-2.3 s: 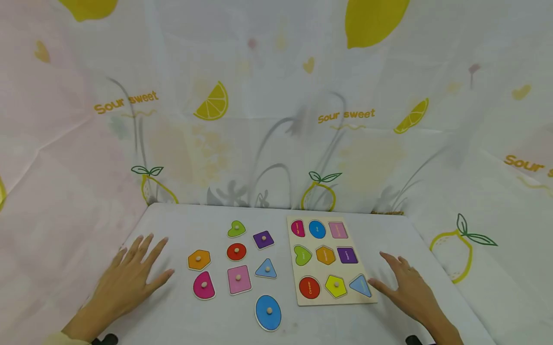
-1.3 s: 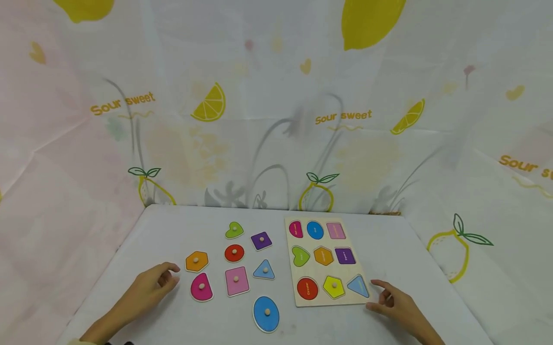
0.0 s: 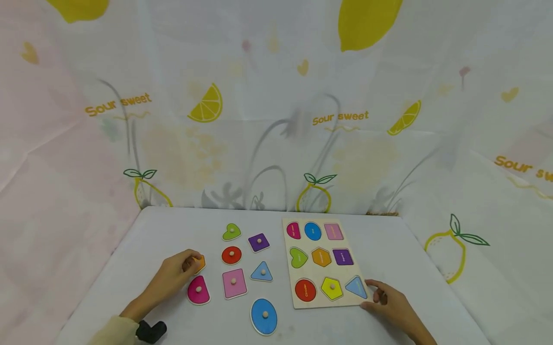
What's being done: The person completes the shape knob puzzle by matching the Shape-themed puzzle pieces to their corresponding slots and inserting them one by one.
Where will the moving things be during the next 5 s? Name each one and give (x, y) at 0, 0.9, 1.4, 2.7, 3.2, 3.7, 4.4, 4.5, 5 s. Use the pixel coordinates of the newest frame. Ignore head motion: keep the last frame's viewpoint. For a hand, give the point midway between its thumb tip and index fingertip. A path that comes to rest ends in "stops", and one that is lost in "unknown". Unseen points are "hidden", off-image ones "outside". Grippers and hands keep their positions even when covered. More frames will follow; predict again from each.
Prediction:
red circle puzzle piece: (232, 255) (232, 255) (232, 255) (232, 255) (233, 253) (242, 256) (256, 264) (259, 265) (263, 271)
left hand: (196, 262) (212, 257) (222, 258) (228, 256) (228, 254) (237, 258) (252, 264) (253, 268) (259, 272)

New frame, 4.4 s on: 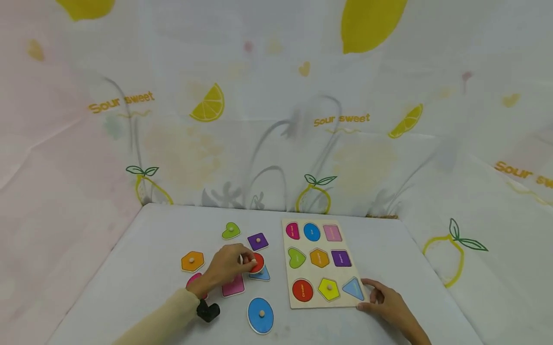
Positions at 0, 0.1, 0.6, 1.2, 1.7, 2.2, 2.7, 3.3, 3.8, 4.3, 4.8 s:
red circle puzzle piece: (254, 263) (257, 264) (261, 270) (269, 275) (284, 280) (296, 285) (302, 292) stops
left hand: (250, 263) (251, 267) (257, 271) (267, 276) (281, 281) (293, 286) (298, 292) (300, 292) (292, 286) (260, 274) (255, 272)

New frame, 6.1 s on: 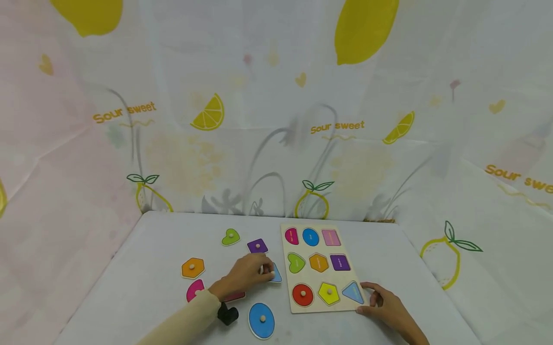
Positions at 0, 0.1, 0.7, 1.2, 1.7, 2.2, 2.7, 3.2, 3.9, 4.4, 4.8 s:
light blue triangle puzzle piece: (272, 274) (275, 275) (293, 276) (308, 280) (326, 286) (339, 290) (350, 292) (354, 294) (357, 295) (355, 294) (353, 292)
left hand: (268, 276) (271, 277) (288, 278) (305, 282) (323, 288) (334, 292) (344, 295) (348, 296) (350, 294) (348, 293) (337, 286)

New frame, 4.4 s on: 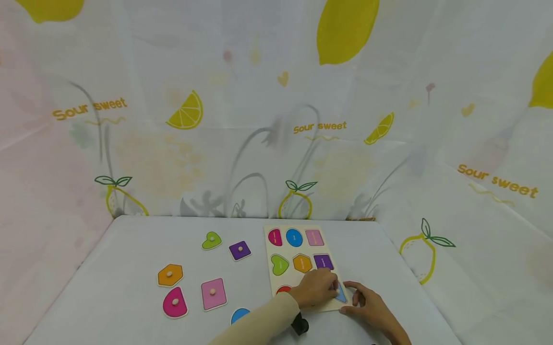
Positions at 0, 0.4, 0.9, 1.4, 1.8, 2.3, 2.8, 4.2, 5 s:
green heart puzzle piece: (212, 241) (212, 241) (212, 241) (212, 241) (212, 240) (211, 239) (212, 239) (212, 248) (232, 256)
left hand: (332, 293) (321, 287) (290, 276) (248, 258) (224, 249) (211, 241) (208, 240) (207, 247) (226, 255)

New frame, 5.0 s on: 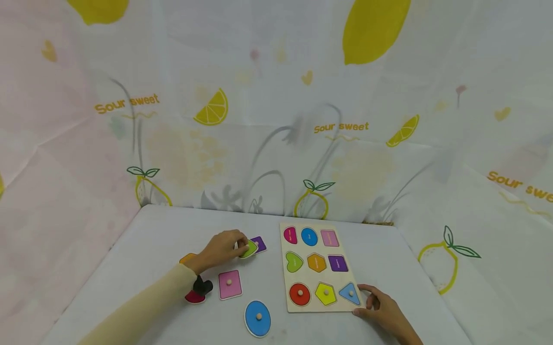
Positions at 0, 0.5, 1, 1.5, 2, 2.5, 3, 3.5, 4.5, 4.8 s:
green heart puzzle piece: (248, 249) (260, 255) (271, 252) (285, 258) (293, 262) stops
left hand: (242, 248) (256, 255) (266, 253) (280, 258) (288, 263) (290, 262) (290, 263) (289, 263) (257, 254) (240, 252)

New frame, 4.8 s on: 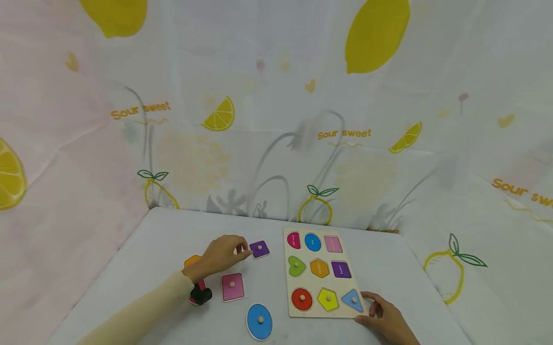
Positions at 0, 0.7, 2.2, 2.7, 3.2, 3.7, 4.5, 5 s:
orange hexagon puzzle piece: (192, 262) hidden (195, 264) (197, 263) (204, 261) (210, 261) (224, 261) (233, 261)
left hand: (244, 254) (212, 257) (190, 266) (190, 265) (197, 263) (203, 263) (218, 263) (228, 263)

